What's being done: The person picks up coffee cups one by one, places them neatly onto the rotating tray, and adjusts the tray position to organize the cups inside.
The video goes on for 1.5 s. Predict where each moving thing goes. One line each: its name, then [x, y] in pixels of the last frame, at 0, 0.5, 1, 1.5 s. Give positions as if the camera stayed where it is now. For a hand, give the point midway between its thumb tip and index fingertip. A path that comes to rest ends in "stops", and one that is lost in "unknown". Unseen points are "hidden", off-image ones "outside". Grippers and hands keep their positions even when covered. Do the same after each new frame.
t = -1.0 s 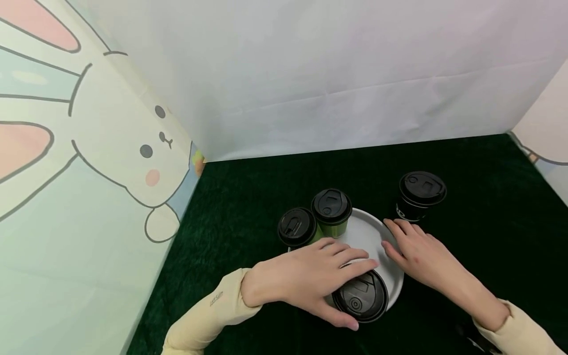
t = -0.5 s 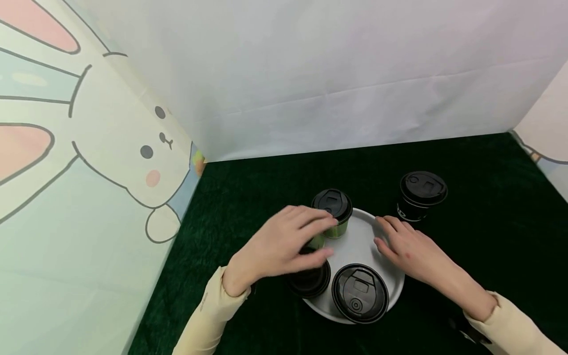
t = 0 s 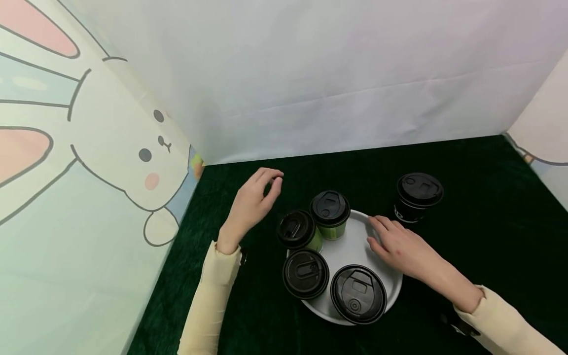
left hand: [284, 181] [283, 178] [284, 176] [291, 167]
right hand: [373, 231] [378, 237] [393, 262] [397, 280]

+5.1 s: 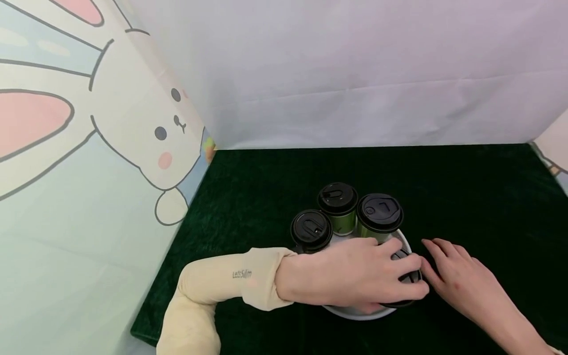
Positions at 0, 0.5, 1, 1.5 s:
left hand: [414, 296] [403, 299] stops

